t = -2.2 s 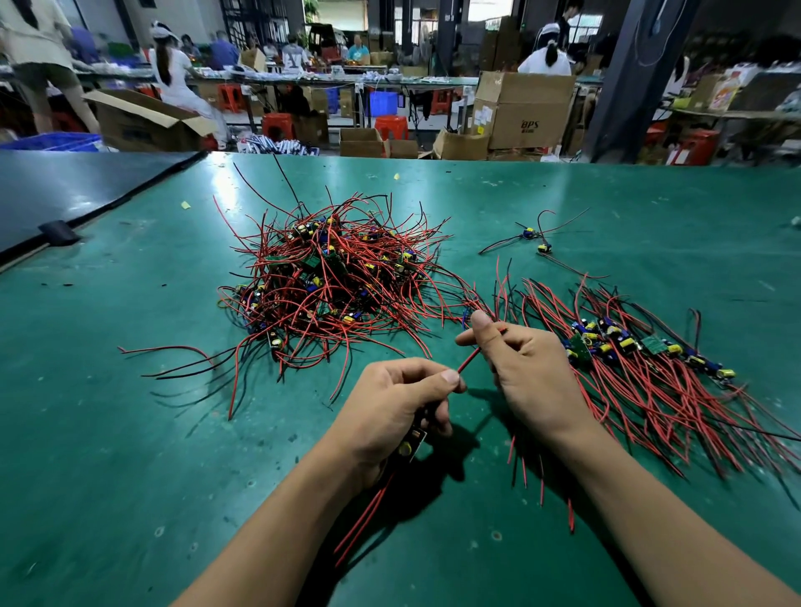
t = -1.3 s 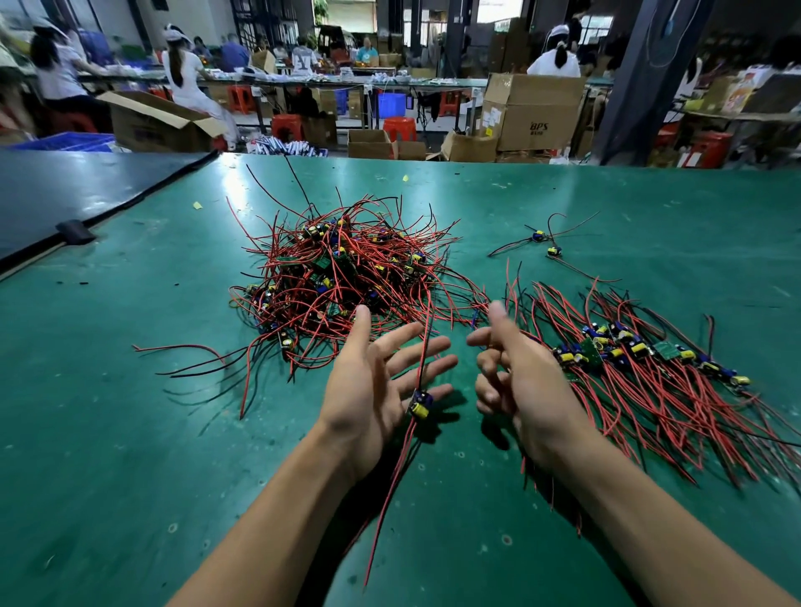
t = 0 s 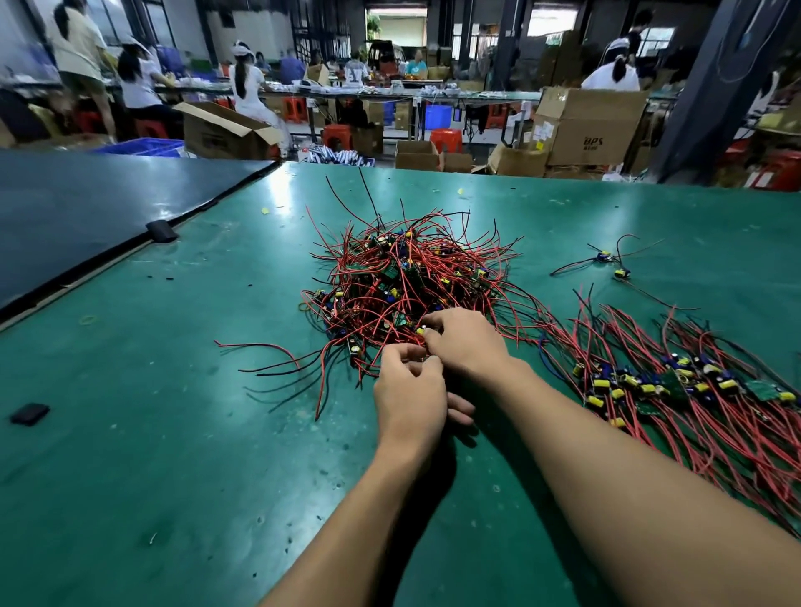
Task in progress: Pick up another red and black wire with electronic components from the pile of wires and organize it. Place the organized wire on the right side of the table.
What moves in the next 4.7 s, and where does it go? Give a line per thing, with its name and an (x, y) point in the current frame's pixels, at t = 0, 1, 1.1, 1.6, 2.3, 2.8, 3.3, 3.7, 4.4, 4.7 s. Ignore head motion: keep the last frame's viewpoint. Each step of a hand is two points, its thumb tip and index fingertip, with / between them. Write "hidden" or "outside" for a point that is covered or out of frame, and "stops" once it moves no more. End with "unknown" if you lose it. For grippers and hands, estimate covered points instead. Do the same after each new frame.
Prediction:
red and black wire with small circuit board: (423, 330) (437, 338) (434, 331) (476, 273) (530, 419) (503, 405) (527, 422) (539, 424) (525, 418) (528, 422)
left hand: (432, 361)/(430, 353) (448, 367)/(444, 355) (446, 365)/(442, 354) (460, 358)/(463, 371) (529, 393)/(555, 391) (511, 379)/(525, 375) (529, 401)/(530, 397) (536, 401)/(548, 406) (523, 395)/(531, 401) (529, 400)/(534, 410)
right hand: (424, 327)/(419, 317) (428, 349)/(436, 343) (421, 333)/(439, 335) (476, 242)/(476, 265) (535, 336)/(529, 347) (520, 382)/(502, 364) (524, 373)/(523, 376) (516, 363)/(539, 374) (512, 367)/(499, 385) (563, 328)/(544, 358)

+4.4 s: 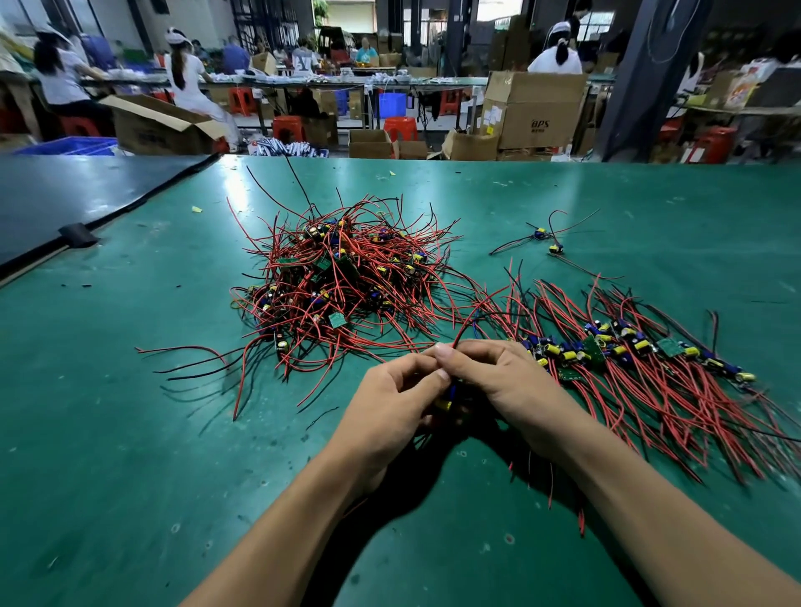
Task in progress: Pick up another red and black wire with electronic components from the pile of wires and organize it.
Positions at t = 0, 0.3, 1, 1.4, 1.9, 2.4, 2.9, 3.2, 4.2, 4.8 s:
red and black wire with small circuit board: (449, 395) (453, 400) (439, 393) (426, 392) (418, 395) (413, 401) (383, 384) (398, 394) (394, 396) (409, 348)
left hand: (448, 374)/(455, 379) (453, 378)/(458, 387) (443, 376)/(453, 386) (440, 365)/(453, 385) (438, 367)/(449, 389) (440, 366)/(452, 389) (402, 350)/(413, 366) (425, 359)/(437, 380) (419, 356)/(430, 370) (400, 330)/(396, 329)
right hand: (433, 347)/(426, 366) (481, 304)/(466, 335) (447, 328)/(426, 346) (456, 315)/(426, 350) (495, 300)/(453, 327) (462, 313)/(428, 341) (527, 291)/(496, 314) (452, 325)/(436, 338) (494, 296)/(452, 325) (407, 385)/(432, 371)

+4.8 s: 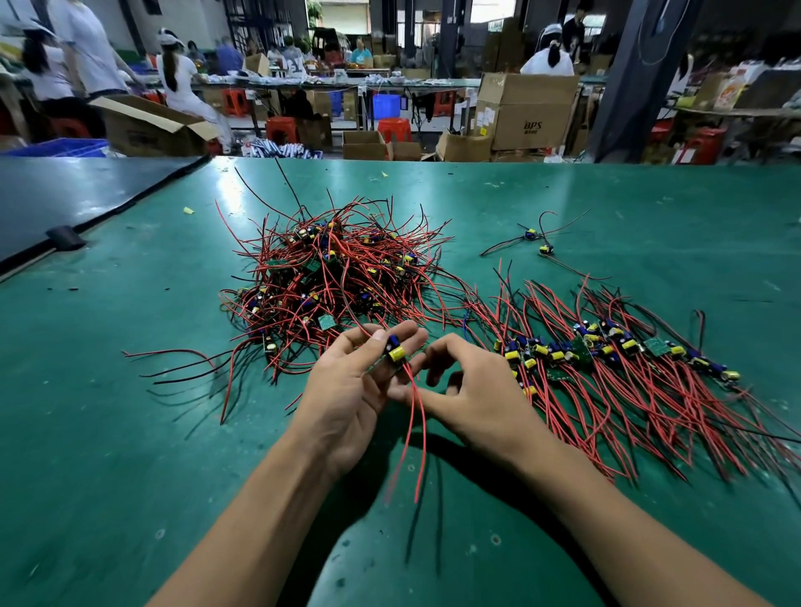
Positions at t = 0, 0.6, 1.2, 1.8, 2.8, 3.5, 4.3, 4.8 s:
red and black wire with small circuit board: (396, 350) (442, 319) (441, 390) (430, 406) (416, 420) (394, 407) (398, 409) (403, 376)
left hand: (387, 333)/(383, 331) (423, 352)/(440, 344) (448, 372)/(457, 376) (444, 382)/(457, 393) (439, 377)/(445, 395) (417, 367)/(423, 380) (427, 364)/(437, 380) (347, 308)/(403, 320)
right hand: (393, 387)/(419, 373) (455, 313)/(455, 344) (430, 342)/(432, 352) (429, 338)/(422, 364) (462, 313)/(443, 351) (416, 341)/(398, 362) (497, 288)/(449, 315) (419, 338)/(426, 340)

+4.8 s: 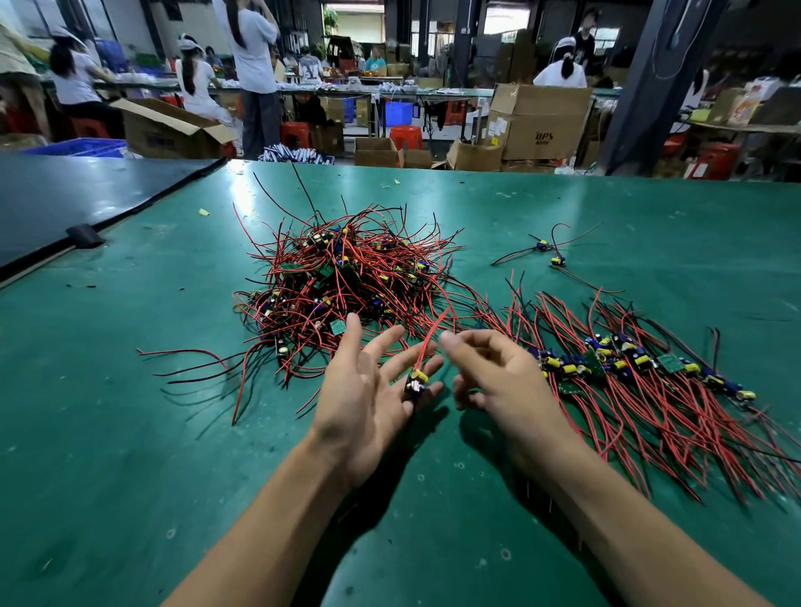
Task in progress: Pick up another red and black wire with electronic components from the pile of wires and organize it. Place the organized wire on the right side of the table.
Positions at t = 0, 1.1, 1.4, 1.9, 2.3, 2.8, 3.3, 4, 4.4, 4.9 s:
red and black wire with small circuit board: (338, 327) (338, 327) (342, 346) (363, 344) (427, 365) (435, 403) (430, 416) (438, 416) (438, 415) (427, 415)
left hand: (362, 314)/(416, 328) (359, 343)/(350, 320) (358, 342)/(356, 333) (372, 335)/(361, 322) (418, 360)/(429, 346) (440, 390)/(455, 391) (443, 387)/(459, 406) (449, 388)/(459, 400) (450, 386)/(463, 399) (447, 387)/(444, 401)
right hand: (434, 346)/(439, 349) (450, 373)/(451, 375) (430, 389)/(427, 387) (477, 320)/(455, 334) (438, 360)/(424, 353) (441, 364)/(426, 364) (426, 373)/(419, 368) (453, 349)/(454, 368) (442, 348)/(434, 369) (474, 318)/(459, 355)

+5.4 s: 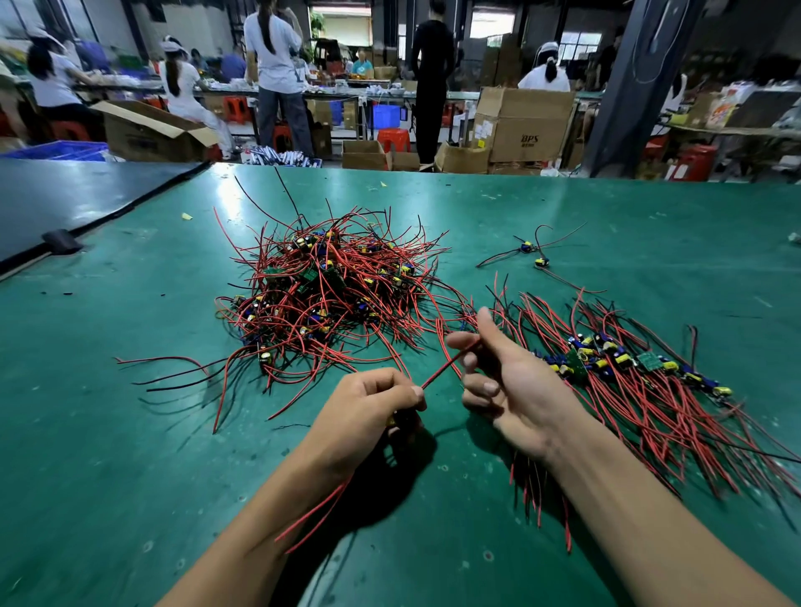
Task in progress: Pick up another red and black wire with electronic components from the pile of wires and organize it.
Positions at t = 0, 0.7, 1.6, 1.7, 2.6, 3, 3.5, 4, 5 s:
red and black wire with small circuit board: (397, 422) (397, 427) (416, 341) (428, 342) (428, 398) (435, 417) (423, 420) stops
left hand: (423, 392)/(423, 408) (428, 400)/(435, 410) (402, 351)/(401, 340) (416, 370)/(418, 342) (433, 384)/(439, 388) (432, 398)/(436, 395) (437, 395)/(431, 403) (439, 404)/(437, 409) (442, 397)/(440, 412)
right hand: (468, 312)/(441, 348) (481, 315)/(477, 342) (434, 330)/(432, 375) (438, 326)/(439, 367) (422, 351)/(426, 376) (416, 358)/(411, 382) (420, 351)/(408, 379) (458, 323)/(438, 366) (476, 322)/(464, 355)

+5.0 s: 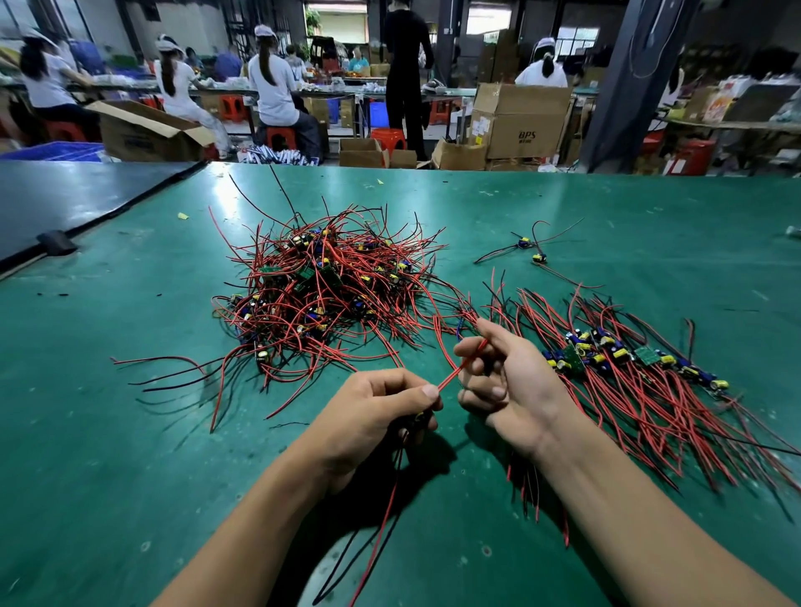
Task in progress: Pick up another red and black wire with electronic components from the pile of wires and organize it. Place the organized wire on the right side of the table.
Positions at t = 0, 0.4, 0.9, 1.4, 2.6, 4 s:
red and black wire with small circuit board: (414, 421) (409, 422) (429, 381) (477, 374) (495, 351) (483, 358)
left hand: (438, 394)/(437, 408) (428, 389)/(429, 405) (382, 334)/(418, 348) (399, 347)/(433, 375) (400, 347)/(426, 376) (402, 350)/(427, 378)
right hand: (473, 318)/(460, 351) (500, 306)/(460, 334) (422, 368)/(424, 355) (450, 372)/(487, 330) (531, 348)/(528, 290) (482, 360)/(488, 345)

